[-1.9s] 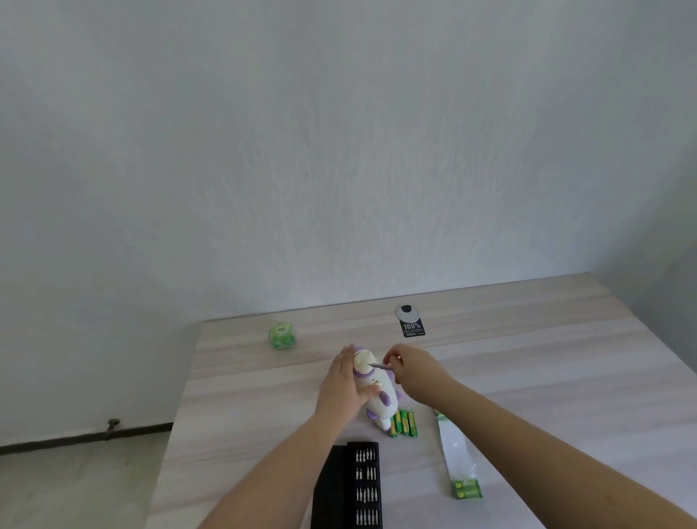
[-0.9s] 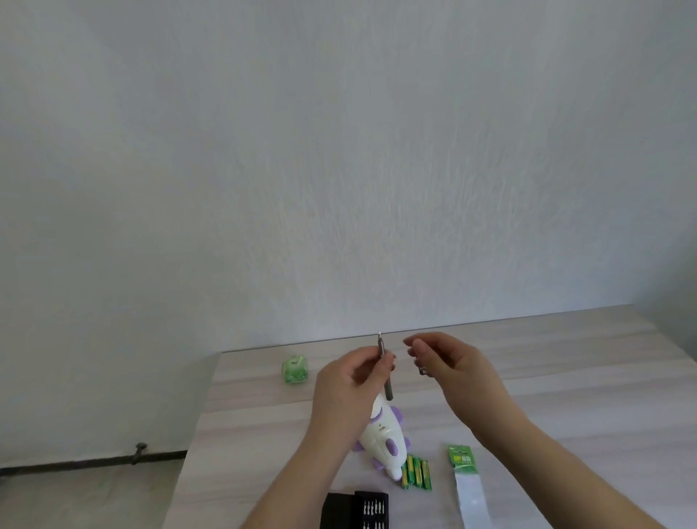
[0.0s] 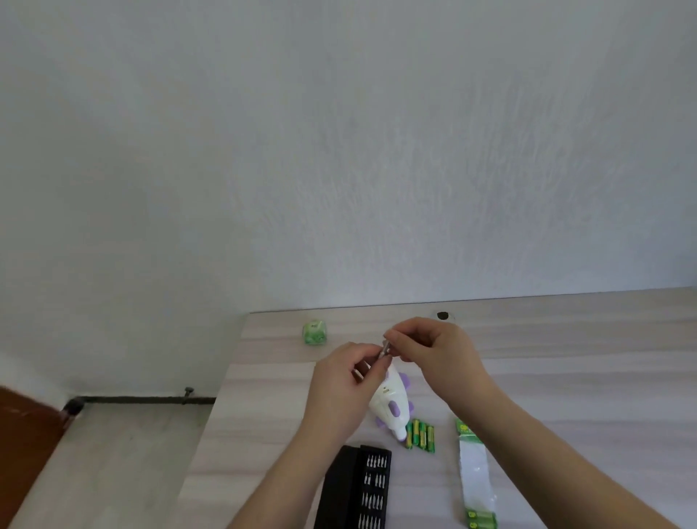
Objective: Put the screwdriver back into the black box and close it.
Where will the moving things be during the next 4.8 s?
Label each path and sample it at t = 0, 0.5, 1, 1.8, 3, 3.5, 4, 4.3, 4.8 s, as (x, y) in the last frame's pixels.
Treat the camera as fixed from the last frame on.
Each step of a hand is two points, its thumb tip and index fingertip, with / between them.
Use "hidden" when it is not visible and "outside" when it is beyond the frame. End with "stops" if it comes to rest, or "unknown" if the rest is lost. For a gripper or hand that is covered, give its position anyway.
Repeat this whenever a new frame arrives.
silver screwdriver handle: (381, 354) (252, 447) (271, 484) (311, 463) (318, 473) (320, 473) (317, 476) (313, 477) hidden
small screwdriver bit: (387, 342) (347, 385) (368, 461) (374, 477) (376, 476) (378, 475) hidden hidden hidden
left hand: (386, 357)/(390, 359) (340, 414)/(343, 409) (347, 469)/(344, 461) (359, 475)/(357, 476) (360, 502)/(361, 467) (364, 501)/(363, 463) (364, 502)/(363, 468) (364, 499)/(361, 463) (364, 498)/(362, 461)
right hand: (390, 333)/(386, 340) (358, 380)/(350, 385) (371, 465)/(366, 462) (375, 476)/(375, 474) (379, 476)/(377, 471) (384, 479)/(380, 471) (384, 490)/(383, 495) (385, 517)/(381, 501) (380, 504)/(382, 491)

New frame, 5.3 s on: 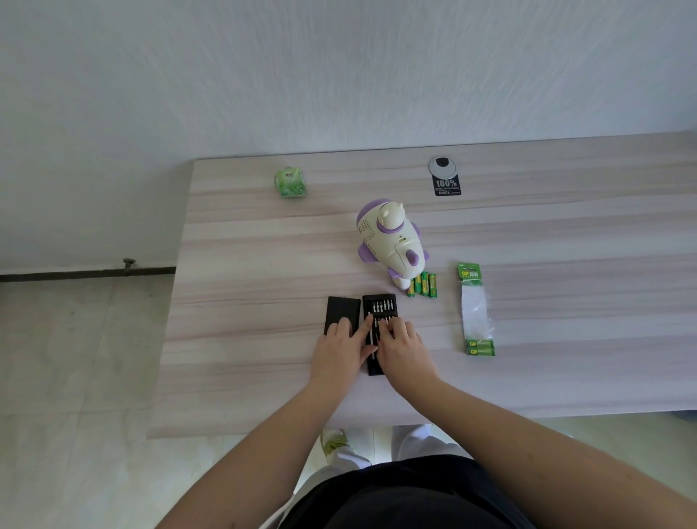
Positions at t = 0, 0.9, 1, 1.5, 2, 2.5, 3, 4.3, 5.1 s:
black screwdriver bit tray: (380, 333) (384, 334) (383, 335) (383, 336) (382, 336) (381, 340) (392, 346) stops
black box sleeve: (342, 321) (342, 321) (342, 321) (342, 321) (342, 321) (341, 321) (331, 328) (301, 348) (316, 349)
left hand: (373, 345)/(367, 314) (372, 341)/(367, 309) (373, 340)/(368, 309) (372, 340)/(368, 310) (370, 340)/(371, 309) (374, 353)/(361, 319) (372, 337)/(384, 317) (323, 361)/(311, 326) (333, 362)/(332, 323)
right hand: (381, 350)/(383, 327) (391, 320)/(390, 318) (388, 320)/(388, 318) (384, 320)/(389, 313) (397, 321)/(399, 321) (402, 338)/(398, 332) (427, 333)/(428, 332) (428, 341)/(432, 344) (427, 339)/(425, 324)

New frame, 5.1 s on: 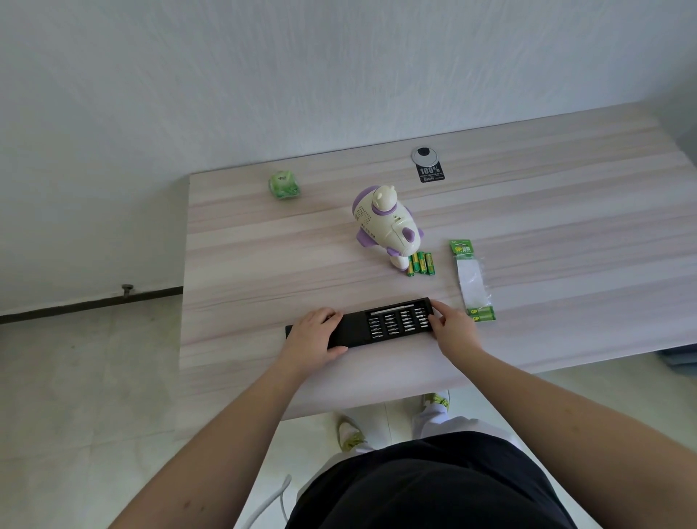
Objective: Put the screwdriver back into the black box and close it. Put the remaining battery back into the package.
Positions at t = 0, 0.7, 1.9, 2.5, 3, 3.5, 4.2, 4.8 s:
black screwdriver bit tray: (396, 321) (395, 320) (402, 319) (412, 316) hidden hidden hidden hidden
black box sleeve: (328, 334) (334, 332) (356, 326) (367, 323) (392, 318) (397, 316) (389, 330) (396, 326)
left hand: (345, 345)/(339, 309) (361, 341)/(355, 308) (384, 332)/(376, 301) (396, 329)/(386, 298) (419, 323)/(410, 294) (422, 325)/(408, 294) (401, 340)/(394, 302) (412, 332)/(405, 291)
right hand: (431, 313)/(427, 300) (430, 312)/(424, 299) (426, 309)/(419, 302) (427, 307)/(419, 304) (435, 309)/(426, 310) (444, 310)/(426, 302) (462, 309)/(450, 299) (465, 306)/(481, 286)

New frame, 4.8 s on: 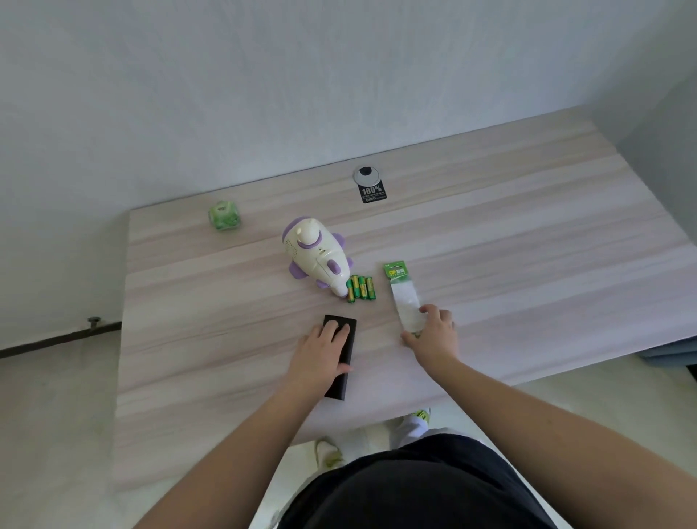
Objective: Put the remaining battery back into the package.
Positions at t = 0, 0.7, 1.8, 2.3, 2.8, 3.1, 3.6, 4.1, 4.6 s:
green and clear battery package: (405, 299) (407, 278) (431, 218) (438, 225) (436, 227) (426, 233) (349, 232) (325, 240) (324, 235)
left hand: (352, 362)/(345, 320) (403, 303)/(400, 297) (405, 232)/(422, 226) (412, 240)/(427, 235) (410, 242)/(423, 236) (399, 248)/(411, 242) (332, 256)/(341, 250) (306, 261)/(325, 262) (303, 254)/(325, 254)
right hand: (405, 331)/(422, 308) (405, 311)/(416, 292) (430, 269)/(423, 251) (424, 277)/(429, 267) (422, 278)/(434, 268) (414, 283)/(424, 272) (398, 246)/(389, 244) (373, 286)/(381, 286) (384, 290)/(387, 283)

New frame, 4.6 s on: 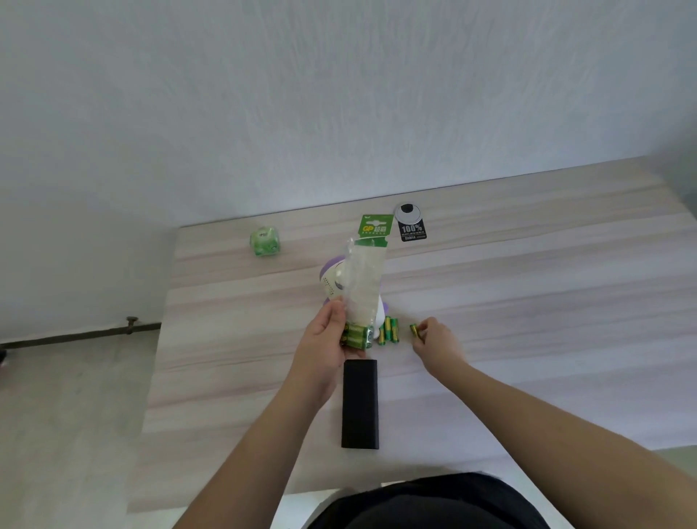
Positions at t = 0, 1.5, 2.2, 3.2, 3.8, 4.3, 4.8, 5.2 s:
green and clear battery package: (364, 284) (396, 270) (403, 266) (414, 274) (411, 276) (402, 281) (378, 284) (354, 290)
green and gold battery: (415, 330) (449, 274) (417, 291) (406, 302) (400, 310) (395, 321) (376, 325) (352, 332)
left hand: (342, 303)/(363, 303) (366, 300)/(378, 288) (377, 291)/(386, 276) (386, 303)/(400, 283) (387, 302)/(404, 279) (377, 305)/(388, 287) (361, 315)/(373, 308) (336, 320)/(347, 310)
right hand: (417, 337)/(421, 329) (450, 284)/(443, 270) (429, 288)/(429, 267) (411, 290)/(397, 280) (402, 297)/(397, 295) (404, 301)/(390, 301) (448, 291)/(430, 288) (404, 327)/(402, 320)

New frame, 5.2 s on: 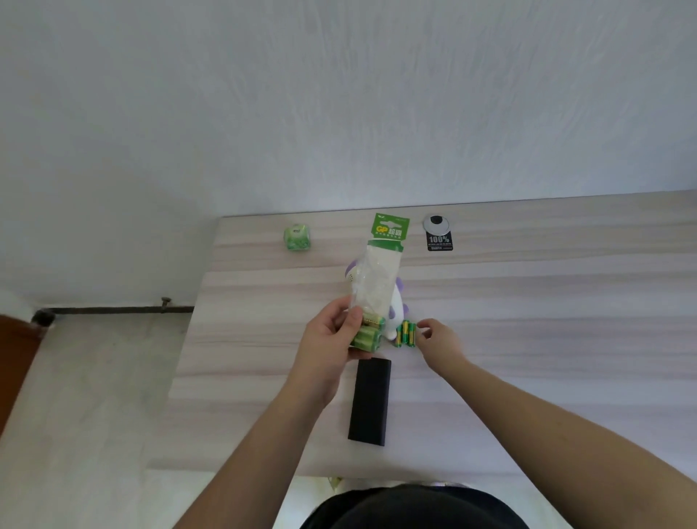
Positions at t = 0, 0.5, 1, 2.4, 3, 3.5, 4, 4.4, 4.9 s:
green and clear battery package: (377, 282) (365, 283) (396, 286) (417, 288) (409, 293) (391, 285) (361, 284) (370, 285) (404, 289)
green and gold battery: (371, 321) (360, 320) (388, 321) (416, 326) (408, 328) (392, 320) (364, 319) (371, 321) (405, 325)
green and gold battery: (413, 334) (422, 335) (446, 330) (421, 318) (410, 321) (394, 308) (363, 304) (371, 306) (409, 313)
green and gold battery: (405, 332) (405, 332) (405, 332) hidden hidden hidden (405, 331) (426, 331) (450, 308)
left hand: (358, 309)/(369, 300) (344, 305)/(358, 300) (371, 300)/(387, 301) (397, 306)/(408, 306) (394, 306)/(401, 303) (378, 300)/(388, 291) (348, 301)/(363, 301) (355, 301)/(371, 301) (391, 301)/(405, 303)
right hand: (421, 332)/(420, 325) (424, 342)/(431, 340) (447, 335)/(442, 327) (427, 318)/(426, 310) (436, 308)/(417, 299) (433, 310)/(425, 306) (406, 328)/(412, 331) (424, 332)/(429, 324) (445, 319)/(448, 304)

